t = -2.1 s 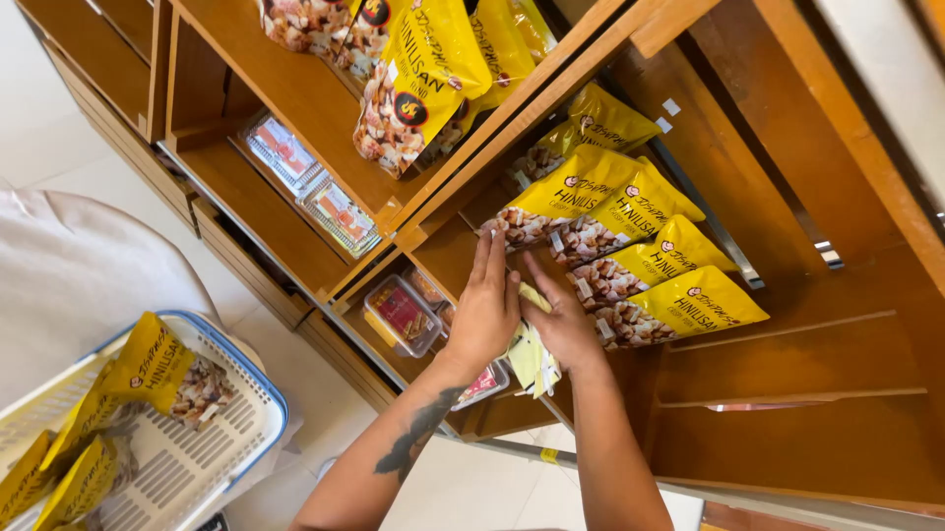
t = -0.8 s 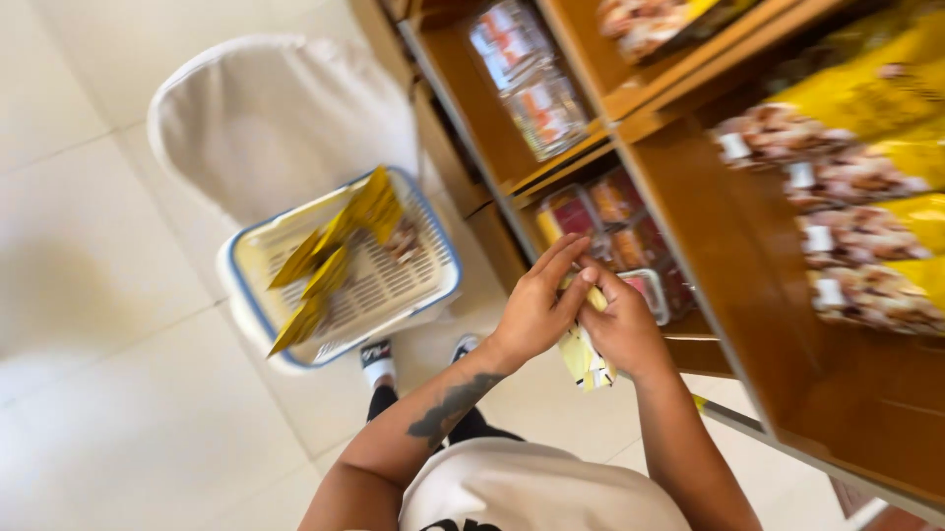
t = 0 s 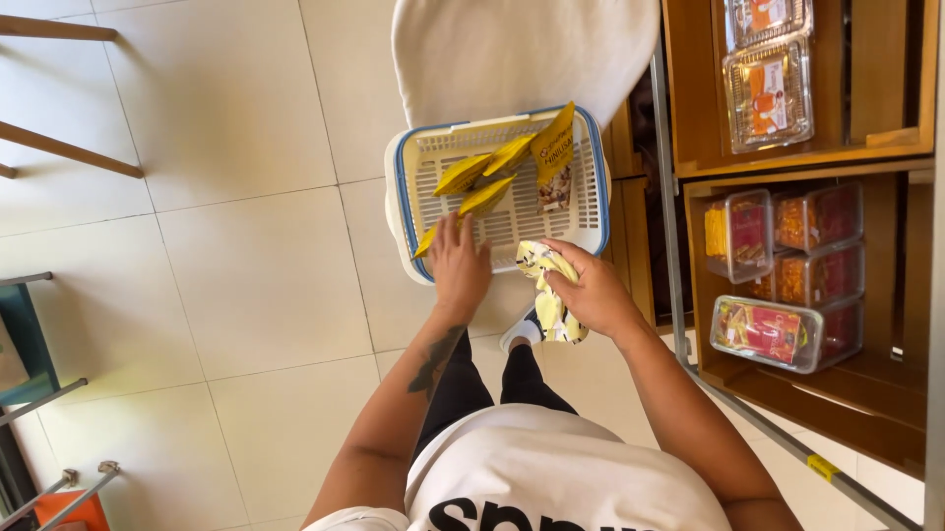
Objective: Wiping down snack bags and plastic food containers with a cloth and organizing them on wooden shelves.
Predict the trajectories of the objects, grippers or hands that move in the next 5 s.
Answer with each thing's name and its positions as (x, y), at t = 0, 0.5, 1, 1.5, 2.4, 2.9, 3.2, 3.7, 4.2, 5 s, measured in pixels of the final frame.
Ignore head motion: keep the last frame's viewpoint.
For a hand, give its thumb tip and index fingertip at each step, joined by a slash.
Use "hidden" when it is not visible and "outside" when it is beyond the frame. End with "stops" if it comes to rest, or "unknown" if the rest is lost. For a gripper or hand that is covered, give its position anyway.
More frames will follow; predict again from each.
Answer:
yellow and white patterned cloth: (551, 289) (545, 296) (590, 294) (729, 384) (724, 316) (726, 315) (690, 319) outside (797, 370) (811, 378)
yellow pork rind bag: (430, 240) (449, 247) (539, 293) (662, 321) (670, 280) (688, 284) (695, 248) (687, 292) (682, 252) (642, 303)
left hand: (487, 245)/(470, 215) (438, 259)/(448, 253) (513, 283)/(529, 275) (582, 370)/(608, 241) (627, 358)/(641, 253) (637, 368)/(639, 245) (609, 286)/(629, 216) (638, 344)/(645, 285) (607, 303)/(629, 246) (633, 295)/(676, 232)
right hand: (546, 282)/(538, 246) (545, 290)/(531, 253) (560, 304)/(556, 278) (740, 326)/(717, 298) (710, 364)/(729, 319) (715, 354)/(711, 330) (691, 365)/(677, 340) outside (821, 364)/(848, 309) (760, 408)/(809, 393)

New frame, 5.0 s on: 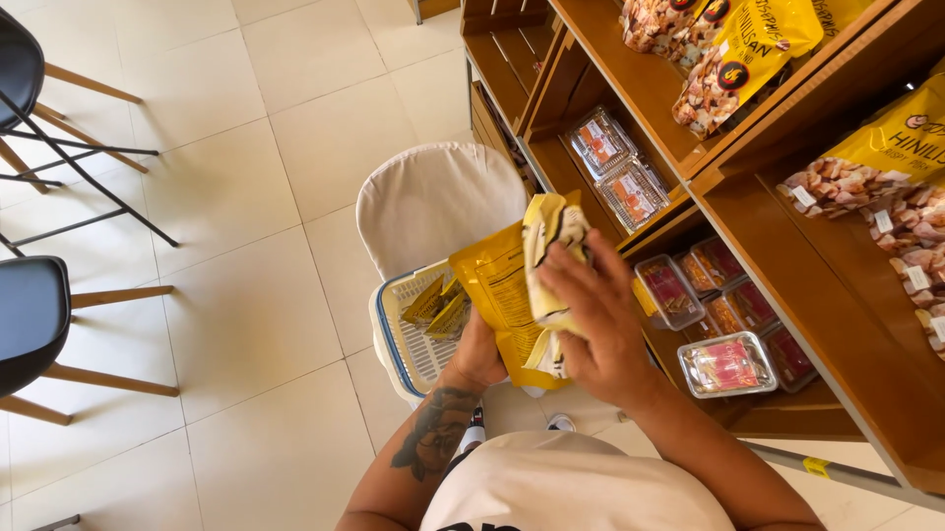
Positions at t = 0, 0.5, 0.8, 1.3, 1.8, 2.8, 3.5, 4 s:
yellow and white patterned cloth: (551, 273) (555, 300) (605, 332) (730, 376) (856, 399) (826, 387) (821, 370) (820, 369)
yellow pork rind bag: (511, 298) (490, 271) (523, 268) (689, 273) (830, 299) (853, 288) (885, 244) (885, 253)
left hand: (502, 294)/(521, 256) (482, 281)/(510, 254) (489, 271)/(523, 252) (709, 312)/(671, 242) (861, 361)/(830, 272) (836, 335)/(830, 282) (851, 296)/(834, 250) (866, 301)/(839, 256)
right hand: (559, 309)/(534, 272) (570, 327)/(553, 292) (622, 333)/(590, 301) (720, 337)/(744, 307) (891, 348)/(906, 330) (822, 360)/(855, 321) (824, 322)/(858, 284) (832, 313)/(865, 281)

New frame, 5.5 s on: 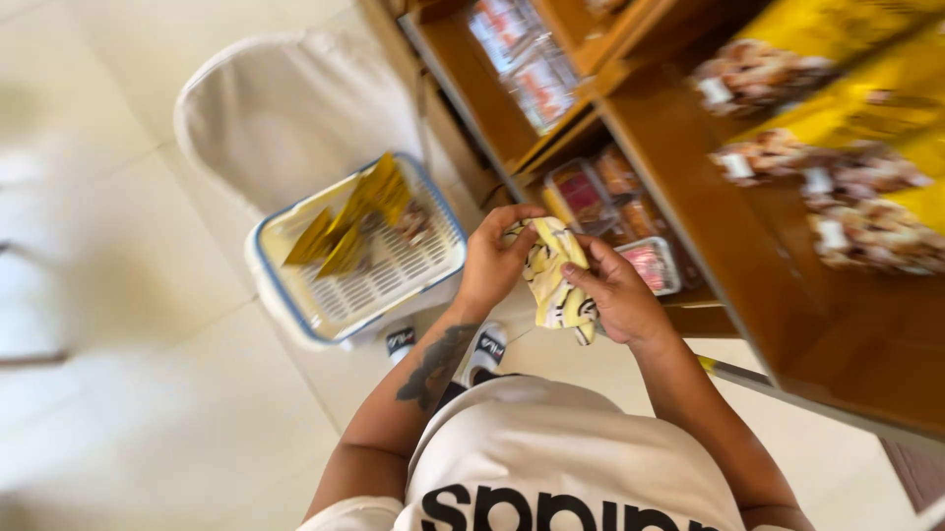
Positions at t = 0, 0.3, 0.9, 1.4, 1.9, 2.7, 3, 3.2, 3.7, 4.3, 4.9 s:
yellow and white patterned cloth: (558, 276) (484, 280) (378, 262) (381, 245) (422, 160) (517, 161) (378, 294) (415, 330) (441, 346) (436, 326) (633, 314)
yellow pork rind bag: (344, 251) (344, 251) (344, 251) (334, 218) (363, 197) (418, 239) (419, 193) (375, 204) (363, 200) (382, 200) (551, 225)
left hand: (536, 232)/(542, 215) (454, 250)/(456, 237) (333, 254)/(306, 236) (327, 239)/(326, 239) (337, 192)/(342, 190) (397, 312)/(395, 246) (385, 285)/(396, 240) (329, 271)/(356, 232) (335, 271)/(348, 235) (353, 267)/(371, 245) (518, 300)/(521, 239)
right hand: (563, 272)/(564, 238) (484, 261)/(485, 252) (379, 260)/(387, 246) (382, 245)/(388, 221) (430, 174)/(433, 137) (536, 184)/(557, 108) (433, 326)/(379, 306) (481, 344)/(418, 352) (502, 352)/(453, 353) (491, 317)/(450, 309) (614, 295)/(615, 247)

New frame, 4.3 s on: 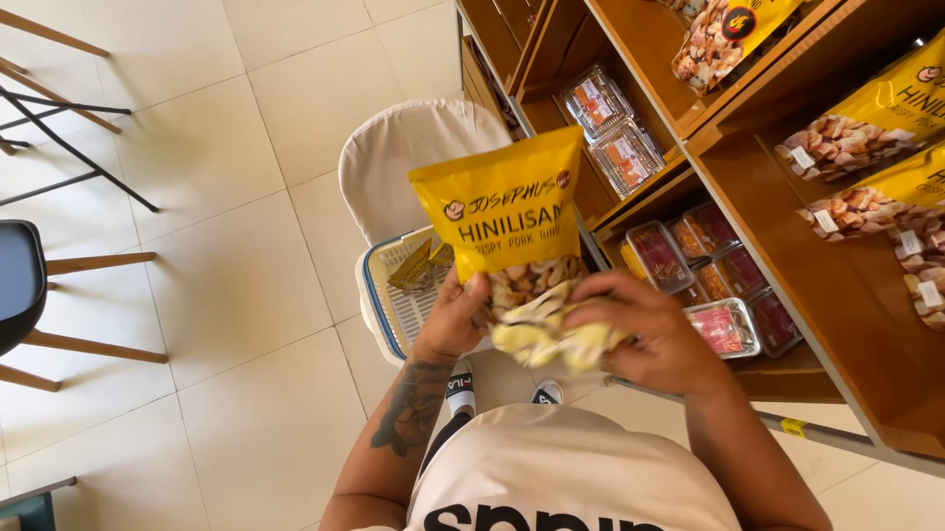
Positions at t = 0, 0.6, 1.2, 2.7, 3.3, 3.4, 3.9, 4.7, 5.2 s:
yellow and white patterned cloth: (552, 333) (729, 344) (863, 414) (860, 409) (820, 390) (794, 378) (608, 318) (449, 263) (424, 243)
yellow pork rind bag: (511, 229) (643, 265) (886, 302) (923, 297) (868, 266) stops
left hand: (486, 278)/(498, 263) (625, 319)/(631, 268) (895, 335)/(886, 262) (853, 335)/(861, 277) (822, 327)/(843, 287) (793, 316)/(811, 280) (593, 268)/(597, 241) (435, 242)/(431, 225) (386, 248)/(354, 231)
right hand: (598, 333)/(570, 317) (711, 326)/(714, 282) (853, 384)/(907, 339) (844, 369)/(876, 313) (806, 356)/(829, 301) (780, 345)/(800, 290) (592, 292)/(594, 251) (437, 252)/(429, 230) (423, 239)/(418, 225)

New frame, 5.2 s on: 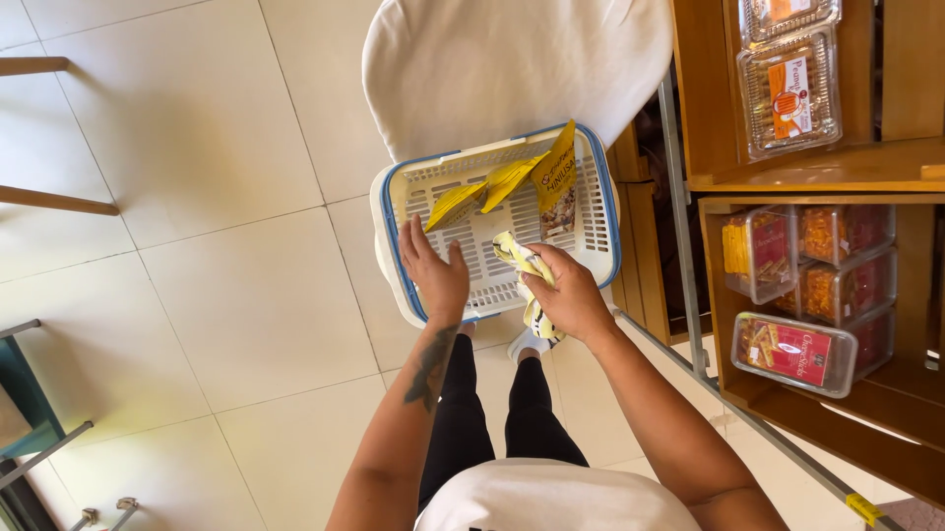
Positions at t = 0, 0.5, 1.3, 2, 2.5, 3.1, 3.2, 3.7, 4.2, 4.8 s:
yellow and white patterned cloth: (529, 283) (542, 321) outside outside outside outside outside outside outside outside
yellow pork rind bag: (453, 204) (450, 245) (687, 505) outside (744, 457) (724, 494) outside (748, 435) (714, 455) (688, 463)
left hand: (455, 242)/(415, 211) (446, 264)/(443, 259) (680, 514)/(676, 494) outside outside/(665, 450) outside/(677, 489) outside (683, 523)/(687, 444) outside/(663, 471) outside/(616, 470)
right hand: (528, 278)/(523, 249) (547, 315)/(543, 282) (772, 490)/(796, 440) outside outside outside outside outside outside outside

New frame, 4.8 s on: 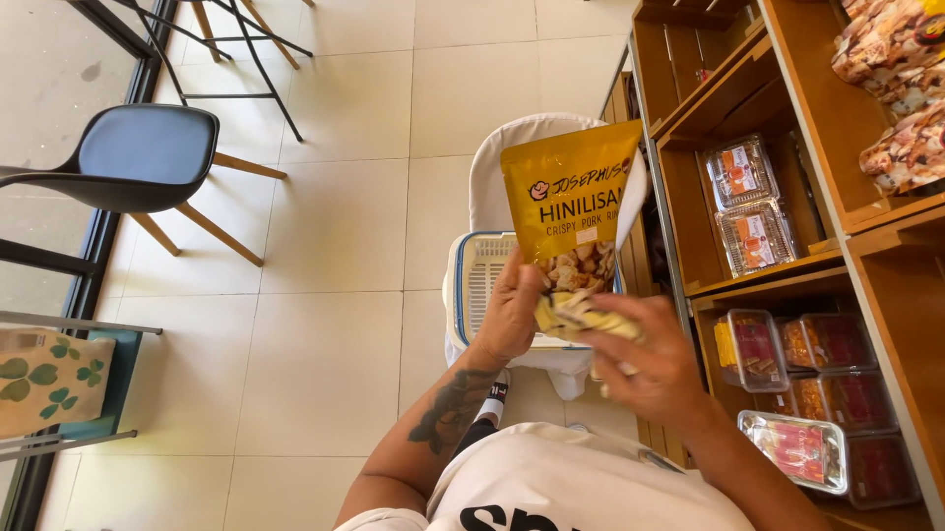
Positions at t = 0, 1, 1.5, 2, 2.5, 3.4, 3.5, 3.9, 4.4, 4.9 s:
yellow and white patterned cloth: (588, 322) (676, 351) (623, 316) (620, 309) (608, 302) (723, 440) (747, 462) outside outside outside
yellow pork rind bag: (573, 218) (654, 252) (570, 263) (539, 278) (536, 248) (702, 338) (718, 357) (869, 462) outside outside
left hand: (535, 262)/(539, 222) (599, 289)/(562, 215) (558, 274)/(566, 222) (536, 248)/(548, 209) (539, 252)/(557, 217) (652, 372)/(664, 302) (670, 391)/(684, 311) (812, 481)/(824, 419) outside outside
right hand: (598, 344)/(579, 337) (683, 307)/(695, 270) (591, 354)/(604, 303) (613, 327)/(618, 277) (551, 354)/(582, 289) (717, 395)/(714, 382) (742, 417)/(741, 404) (894, 517)/(905, 502) outside outside

